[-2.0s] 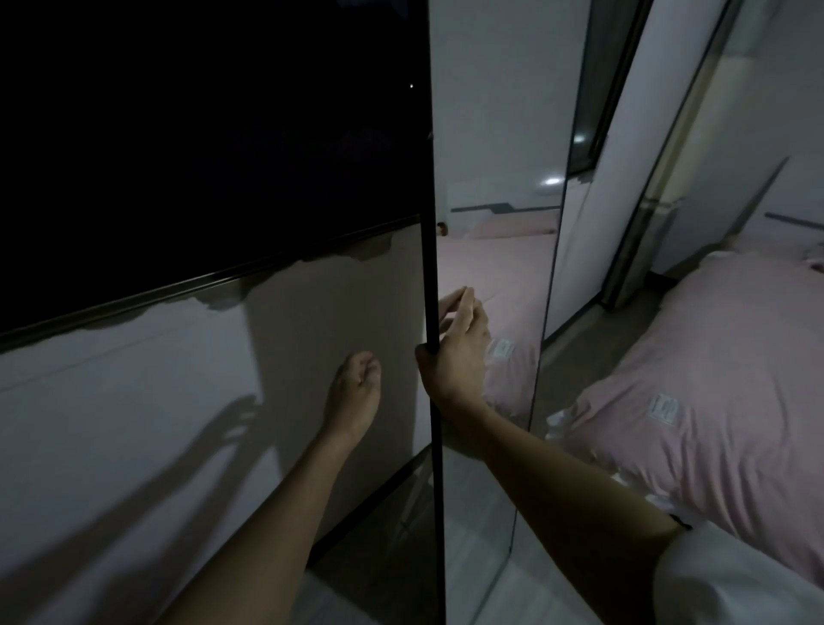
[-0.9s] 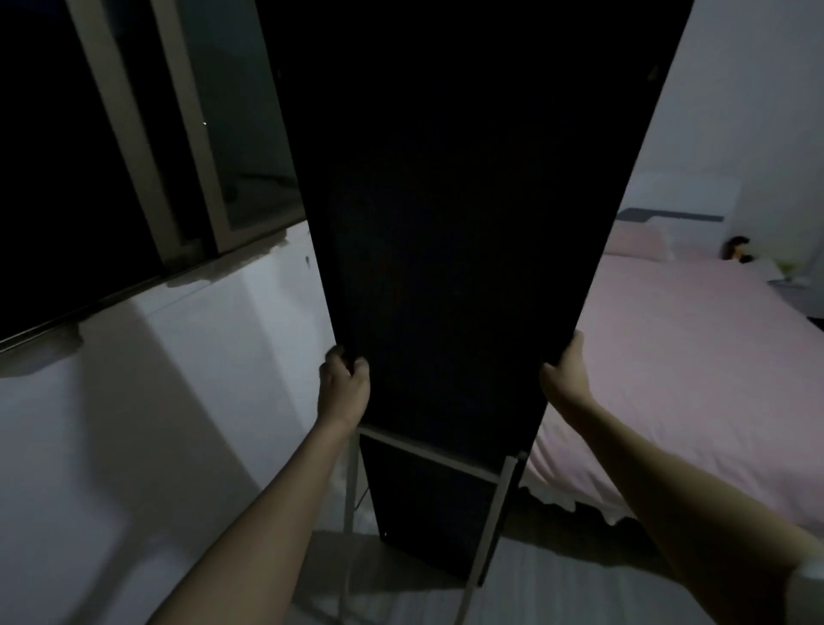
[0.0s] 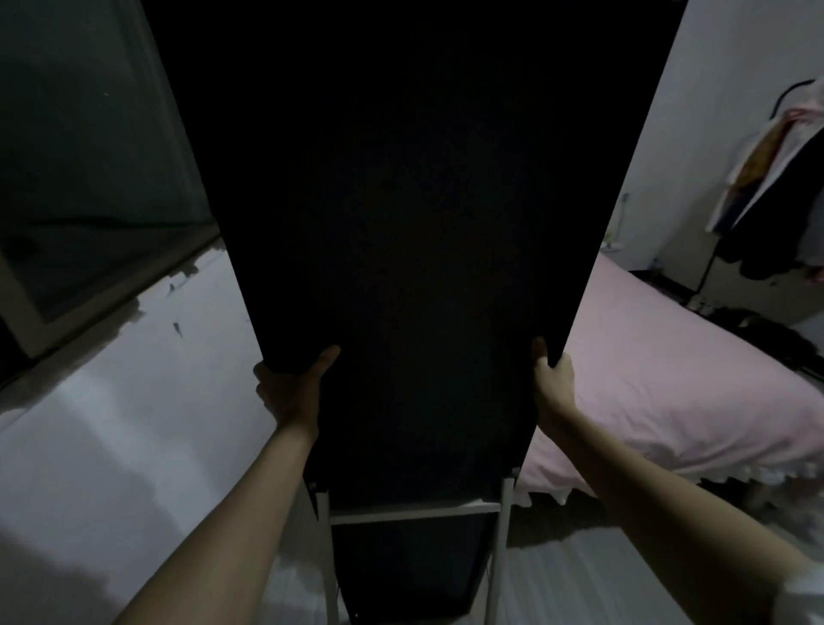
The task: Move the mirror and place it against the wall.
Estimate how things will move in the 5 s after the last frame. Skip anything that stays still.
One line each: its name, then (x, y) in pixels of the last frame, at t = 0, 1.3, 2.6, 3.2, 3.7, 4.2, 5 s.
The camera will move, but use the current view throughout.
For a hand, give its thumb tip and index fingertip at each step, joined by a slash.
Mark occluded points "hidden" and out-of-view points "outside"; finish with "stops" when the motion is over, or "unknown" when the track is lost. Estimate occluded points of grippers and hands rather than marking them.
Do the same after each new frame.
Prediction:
black-framed full-length mirror with white stand: (425, 335) outside hidden outside outside outside outside
left hand: (337, 351)/(281, 357) outside outside outside outside outside outside
right hand: (536, 334)/(531, 349) outside unknown

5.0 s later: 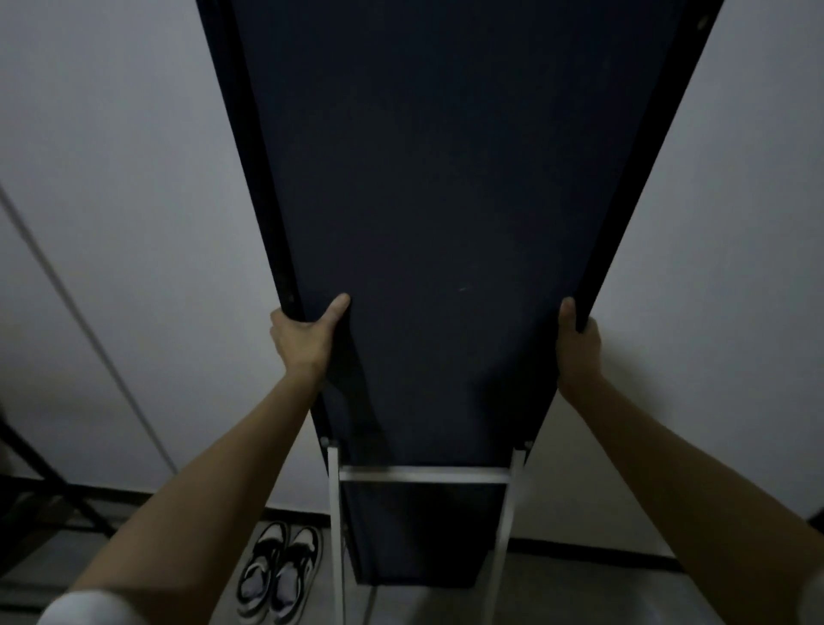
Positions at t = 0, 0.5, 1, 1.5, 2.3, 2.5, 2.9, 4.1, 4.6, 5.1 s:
black-framed full-length mirror with white stand: (438, 299) (435, 310) (432, 334) (428, 350) (429, 359) (429, 361) (429, 363) (432, 342) stops
left hand: (345, 296)/(300, 302) (341, 347)/(295, 335) (350, 384)/(303, 373) (362, 452)/(310, 488) (363, 451)/(327, 481) (352, 465)/(336, 486) (328, 471)/(344, 477) (344, 463)/(342, 421) (340, 472)/(333, 417) (349, 461)/(328, 422)
right hand: (567, 299)/(556, 311) (541, 359)/(555, 355) (512, 409)/(533, 404) (528, 392)/(527, 395) (525, 383)/(528, 392) (527, 383)/(527, 392) (529, 385)/(522, 394) (490, 451)/(515, 419) (496, 477)/(516, 426) (491, 466)/(514, 426)

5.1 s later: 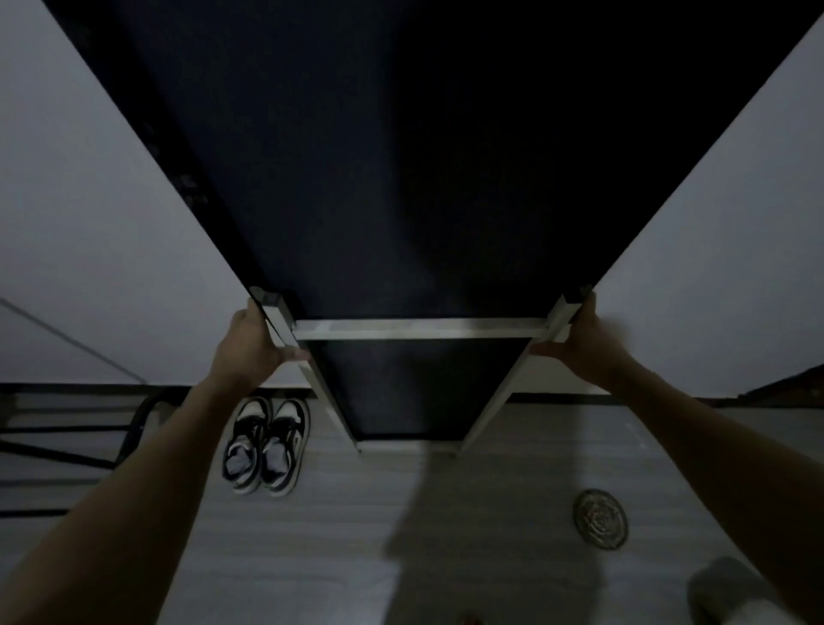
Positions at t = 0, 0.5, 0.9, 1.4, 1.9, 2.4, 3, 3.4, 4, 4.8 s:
black-framed full-length mirror with white stand: (425, 155) (429, 164) (426, 180) (429, 208) (428, 217) (427, 220) (426, 216) (443, 199) (493, 84) outside
left hand: (315, 357)/(273, 303) (324, 346)/(276, 313) (317, 351)/(271, 328) (305, 383)/(251, 352) (310, 388)/(265, 363) (306, 394)/(271, 363) (320, 413)/(275, 384) (313, 431)/(281, 391) (151, 232)/(151, 241) (150, 94)/(176, 131)
right hand: (529, 349)/(564, 288) (522, 339)/(567, 293) (535, 350)/(570, 316) (534, 369)/(565, 343) (539, 374)/(570, 343) (532, 370)/(567, 338) (538, 390)/(563, 354) (553, 412)/(585, 360) (711, 280)/(715, 235) (700, 196)/(698, 171)

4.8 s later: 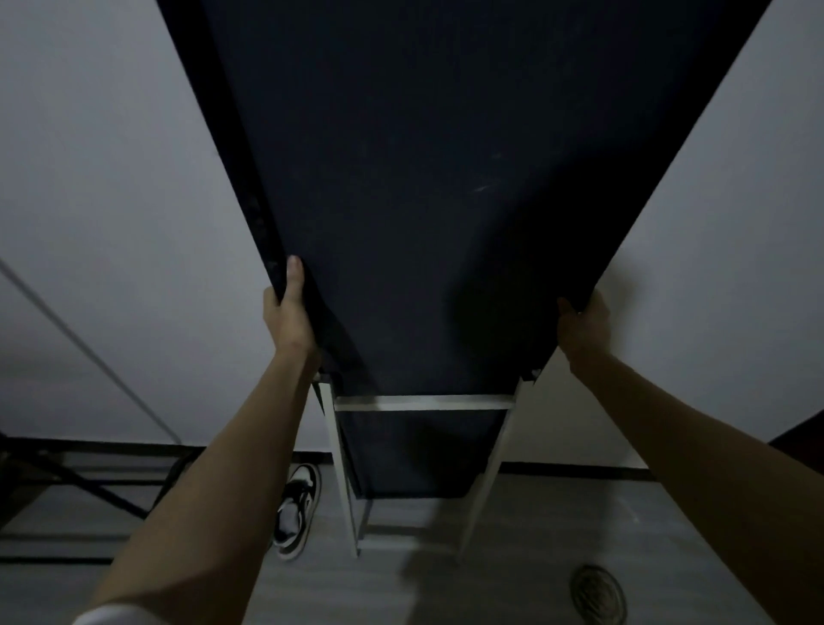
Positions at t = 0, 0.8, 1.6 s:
black-framed full-length mirror with white stand: (443, 219) (387, 215) (406, 202)
left hand: (298, 260)/(302, 271) (258, 263)/(274, 280) (287, 259)/(293, 269)
right hand: (565, 302)/(569, 288) (524, 272)/(528, 260) (530, 273)/(537, 254)

